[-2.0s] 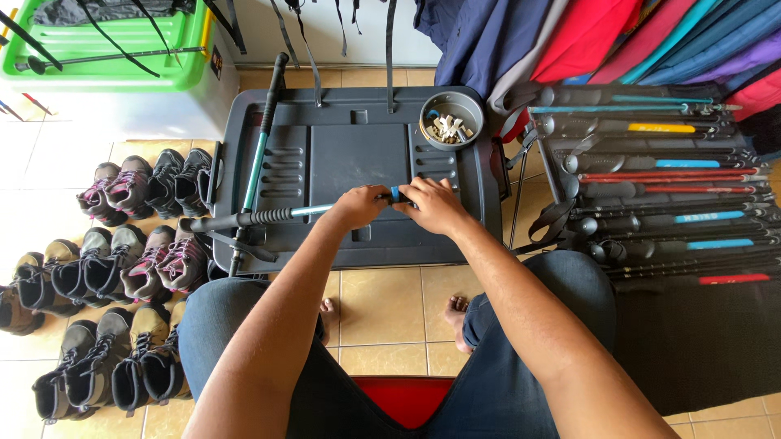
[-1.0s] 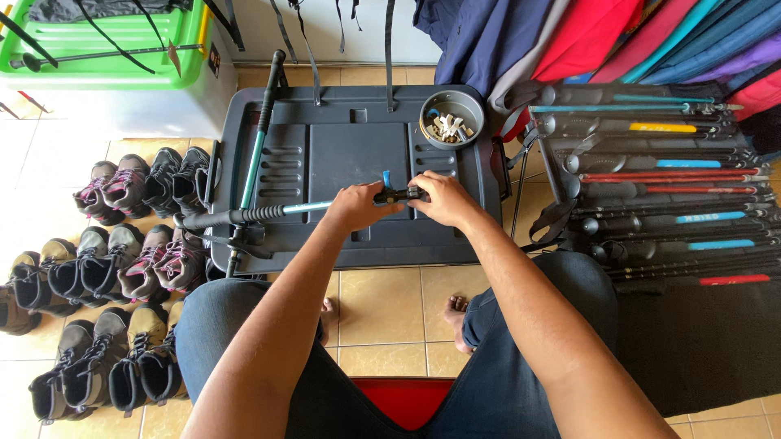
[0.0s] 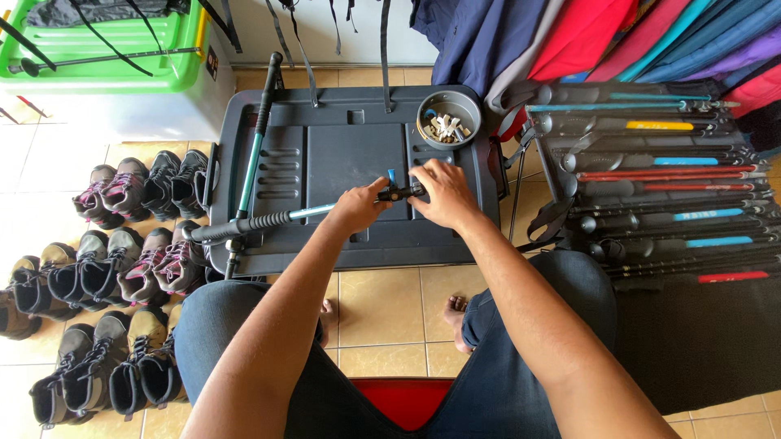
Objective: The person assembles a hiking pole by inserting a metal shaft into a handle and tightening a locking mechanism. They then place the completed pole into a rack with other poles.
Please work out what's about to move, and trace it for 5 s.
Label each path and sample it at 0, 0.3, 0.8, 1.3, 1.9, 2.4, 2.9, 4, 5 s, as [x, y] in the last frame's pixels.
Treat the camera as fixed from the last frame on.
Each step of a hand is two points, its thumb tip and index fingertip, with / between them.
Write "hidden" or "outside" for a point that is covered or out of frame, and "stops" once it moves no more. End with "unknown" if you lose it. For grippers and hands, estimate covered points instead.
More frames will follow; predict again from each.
right hand: [409, 202]/[411, 177] [394, 200]/[409, 209] [394, 200]/[390, 216] [393, 199]/[395, 209] stops

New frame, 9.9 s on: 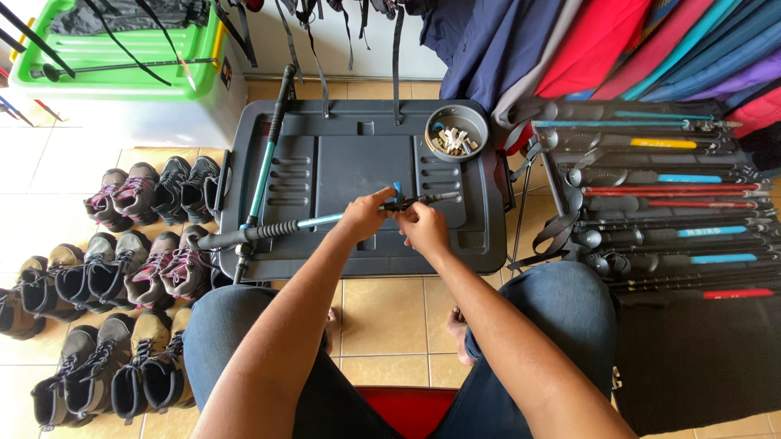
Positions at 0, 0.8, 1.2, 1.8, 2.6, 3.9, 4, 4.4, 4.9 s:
small blue locking lever: [397, 188] [398, 188] [398, 186] [399, 188] [397, 189] [449, 116] stops
right hand: [396, 214]/[401, 226] [397, 218]/[399, 226] [400, 218]/[403, 224] [443, 158]/[441, 155] [413, 143]/[412, 145] [444, 118]/[450, 117] [445, 120]/[449, 119] [436, 158]/[429, 150] [418, 215]/[420, 198]

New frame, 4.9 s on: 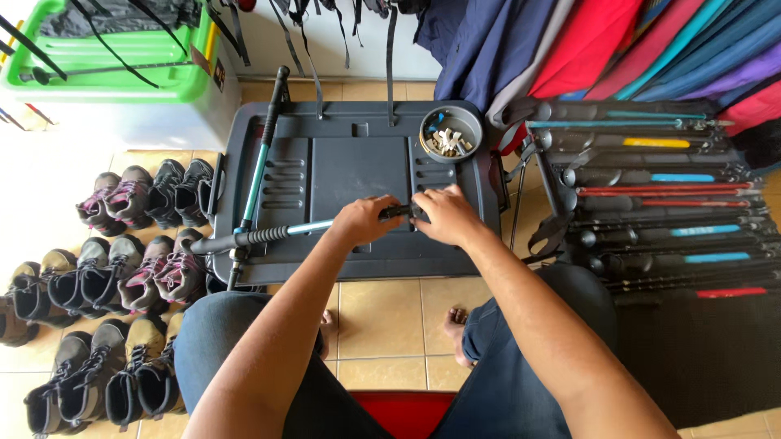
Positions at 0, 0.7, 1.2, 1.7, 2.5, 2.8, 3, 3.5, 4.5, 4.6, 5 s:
right hand: [412, 220]/[414, 203] [406, 221]/[416, 216] [404, 225]/[412, 216] [407, 226]/[409, 212] [406, 232]/[412, 210] [417, 225]/[421, 215] [418, 221]/[421, 215] [412, 217]/[415, 215] [413, 221]/[422, 215] [413, 220]/[419, 215] [411, 223]/[422, 223]

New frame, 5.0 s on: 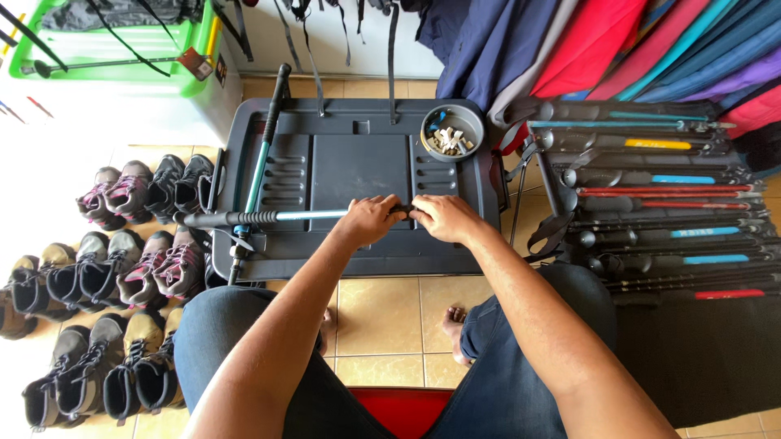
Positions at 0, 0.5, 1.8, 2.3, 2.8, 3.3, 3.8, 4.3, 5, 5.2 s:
left hand: [406, 211]/[398, 207] [412, 229]/[405, 206] [402, 222]/[403, 205] [402, 223]/[401, 208] [402, 225]/[401, 212] [399, 225]/[400, 209] [399, 225]/[398, 209] [402, 218]/[396, 212] [404, 219]/[399, 210] [405, 225]/[399, 210]

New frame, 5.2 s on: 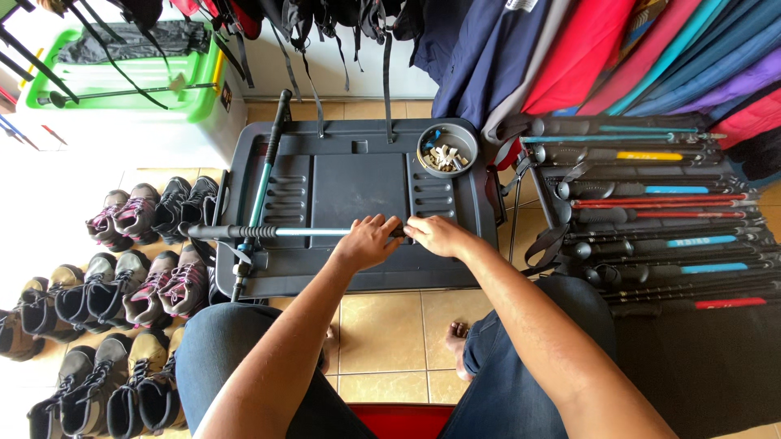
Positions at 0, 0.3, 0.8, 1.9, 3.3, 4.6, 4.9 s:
light blue hiking pole with gray grip: [320, 232] [320, 234] [322, 232] [319, 228] [312, 219] stops

